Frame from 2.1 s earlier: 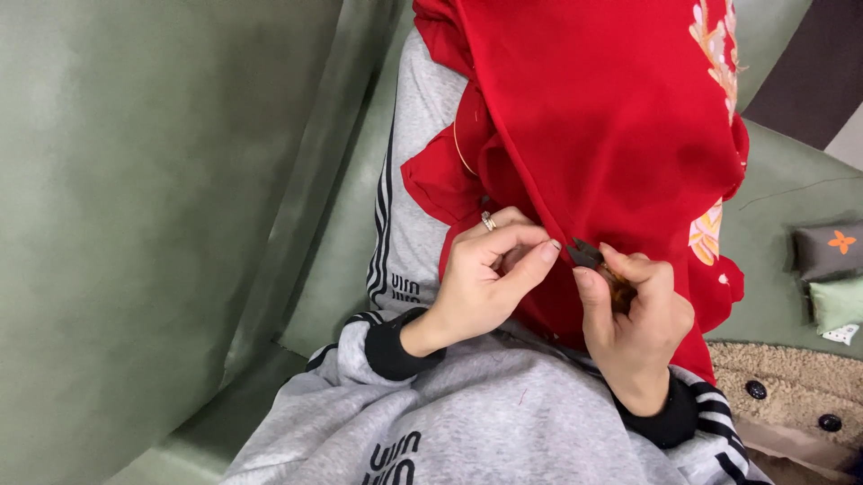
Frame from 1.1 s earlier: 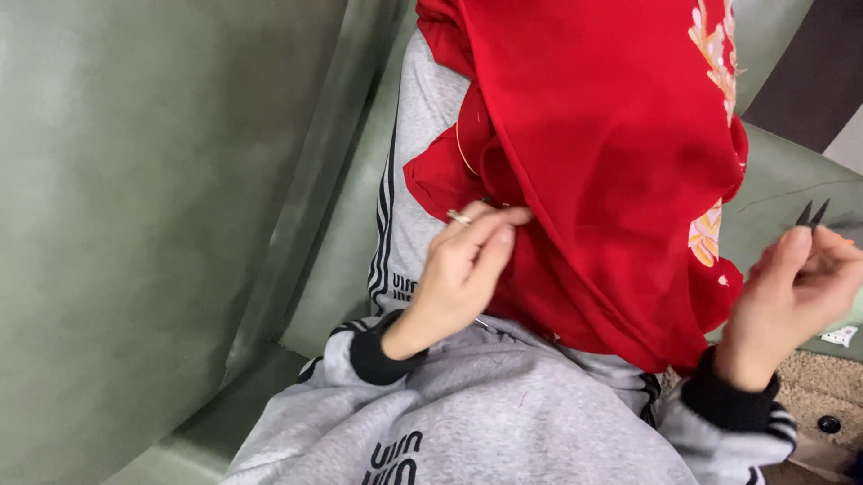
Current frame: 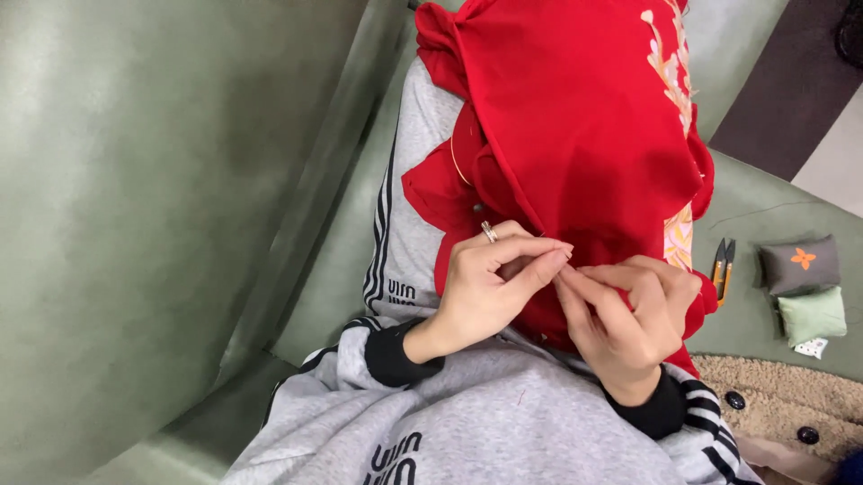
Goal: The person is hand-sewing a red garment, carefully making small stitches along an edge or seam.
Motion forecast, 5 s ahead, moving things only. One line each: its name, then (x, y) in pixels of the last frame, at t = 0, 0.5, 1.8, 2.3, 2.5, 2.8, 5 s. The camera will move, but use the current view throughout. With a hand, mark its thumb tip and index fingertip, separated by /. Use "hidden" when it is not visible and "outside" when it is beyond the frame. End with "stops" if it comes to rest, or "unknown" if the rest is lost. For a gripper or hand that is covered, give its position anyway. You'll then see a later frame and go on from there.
red embroidered garment: (566, 162) (566, 162) (566, 162) (566, 162) (566, 162) (566, 162) (594, 187)
sewing needle with red thread: hidden (555, 218) hidden (569, 230) (576, 234) (552, 190) hidden
left hand: (561, 257)/(567, 247) (576, 233)/(580, 229) (615, 262)/(625, 263) (584, 257)/(579, 256) (596, 264)/(581, 262) (565, 213)/(560, 217) (536, 33)/(513, 28)

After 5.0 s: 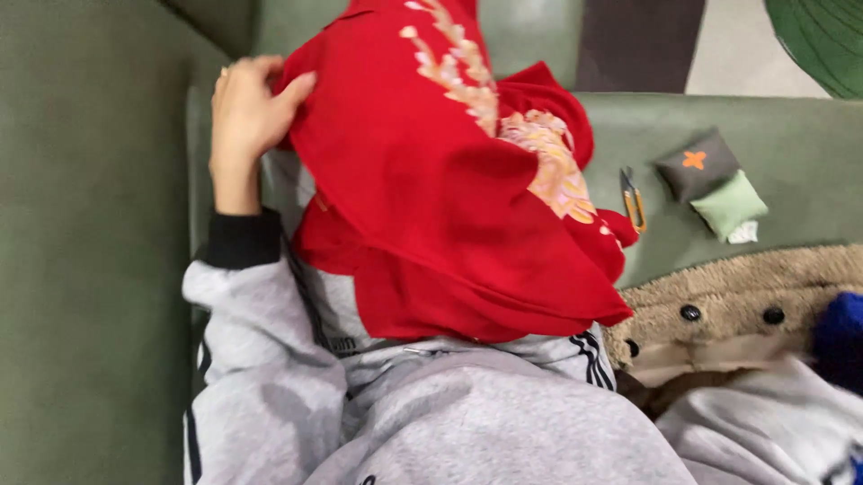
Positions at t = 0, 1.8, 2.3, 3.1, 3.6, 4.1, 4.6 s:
red embroidered garment: (445, 182) (364, 114) (421, 116) (424, 184) (408, 184) (418, 186) (420, 192)
right hand: (802, 200)/(802, 193) outside (614, 303)/(593, 312) (475, 304)/(504, 304) (483, 307)/(498, 285) (490, 303)/(484, 277) (504, 334)/(487, 319)

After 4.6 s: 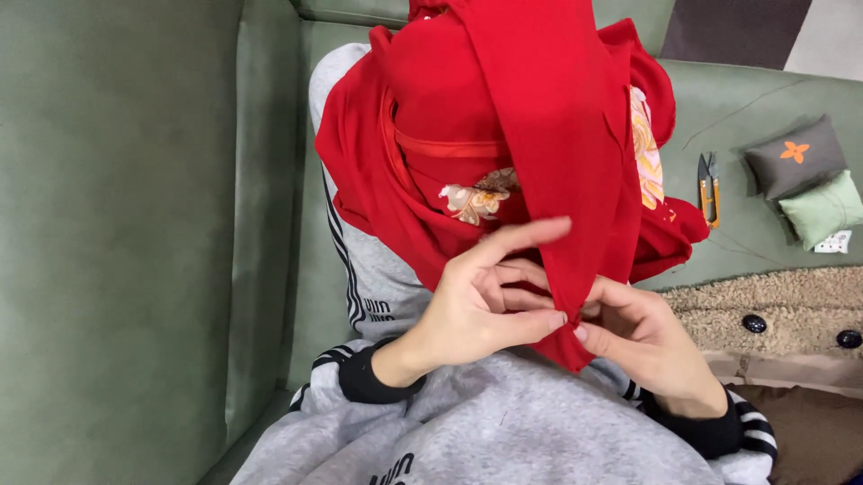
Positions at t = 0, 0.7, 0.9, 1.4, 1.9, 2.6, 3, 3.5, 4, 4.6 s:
left hand: (561, 321)/(562, 229) (557, 299)/(562, 247) (561, 317)/(575, 259) (553, 320)/(574, 257) (550, 302)/(569, 250) (552, 304)/(569, 255) (536, 298)/(568, 250) (551, 307)/(561, 246) (504, 301)/(496, 269) (519, 304)/(525, 276)
right hand: (574, 330)/(557, 310) (584, 302)/(585, 289) (575, 301)/(559, 254) (566, 324)/(576, 315) (572, 314)/(604, 325) (573, 305)/(578, 296) (571, 309)/(573, 305) (562, 307)/(568, 309) (846, 189)/(856, 181) (812, 176)/(813, 168)

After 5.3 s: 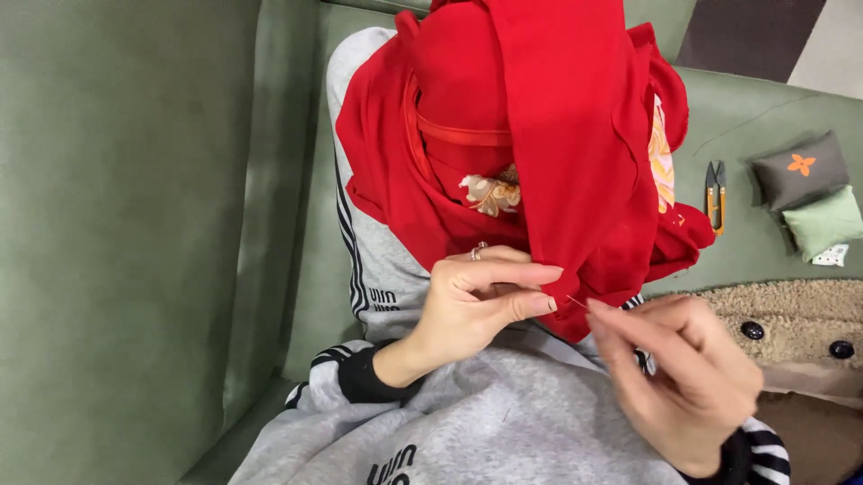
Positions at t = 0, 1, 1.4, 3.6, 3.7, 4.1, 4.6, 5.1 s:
red embroidered garment: (523, 155) (517, 156) (512, 156) (520, 150) (518, 150) (503, 156) stops
left hand: (550, 308)/(553, 272) (543, 307)/(548, 266) (540, 299)/(543, 266) (542, 269)/(536, 228) (549, 279)/(547, 235) (558, 313)/(570, 270) (555, 305)/(559, 273) (552, 307)/(555, 271)
right hand: (602, 319)/(601, 304) (610, 315)/(596, 315) (581, 307)/(575, 301) unknown

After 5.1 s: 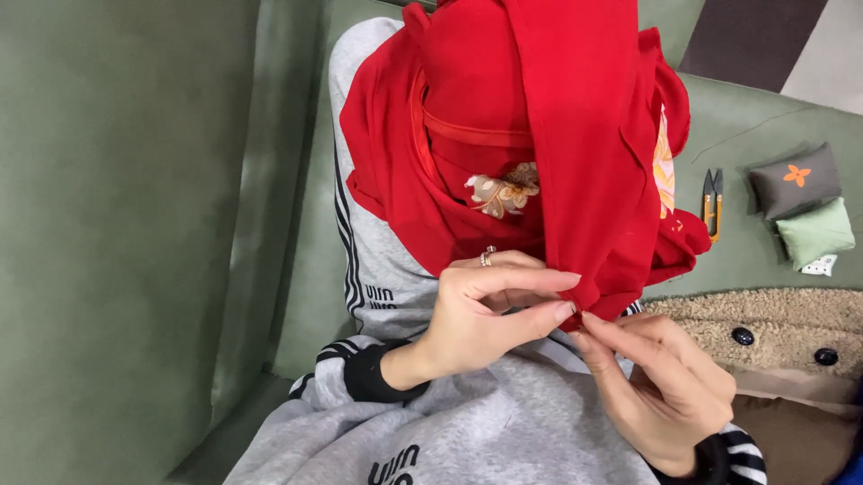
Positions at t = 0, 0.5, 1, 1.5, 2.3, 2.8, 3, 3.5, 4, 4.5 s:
red embroidered garment: (523, 155) (526, 157) (530, 154) (534, 156) (534, 155) (533, 156) (533, 158) (537, 157) stops
left hand: (565, 313)/(570, 277) (564, 320)/(573, 271) (566, 320)/(573, 274) (570, 309)/(576, 260) (560, 294)/(560, 259) (563, 305)/(567, 256) (565, 302)/(568, 259) (565, 306)/(570, 252) (567, 300)/(571, 251) (568, 293)/(572, 242)
right hand: (576, 328)/(593, 313) (600, 335)/(589, 319) (587, 334)/(591, 318) (590, 329)/(599, 318) (590, 324)/(585, 311) (595, 331)/(586, 317) (586, 328)/(585, 317) (594, 318)/(589, 312) (589, 313)/(589, 307) (593, 310)/(602, 298)

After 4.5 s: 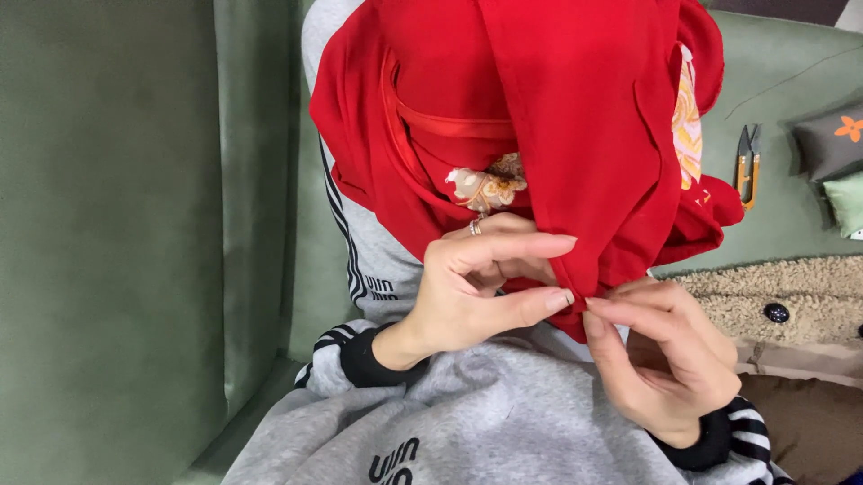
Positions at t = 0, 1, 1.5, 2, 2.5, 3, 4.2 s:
sewing needle with red thread: (581, 299) (570, 293) (570, 292) (576, 291) (574, 272) (567, 276) (565, 271)
left hand: (559, 299)/(562, 242) (554, 291)/(553, 235) (555, 289)/(555, 234) (558, 283)/(560, 226) (550, 267)/(547, 221) (550, 275)/(549, 217) (548, 270)/(545, 225)
right hand: (590, 312)/(600, 301) (598, 301)/(588, 296) (585, 299)/(586, 295) (583, 294)/(600, 297) (590, 288)/(589, 277) stops

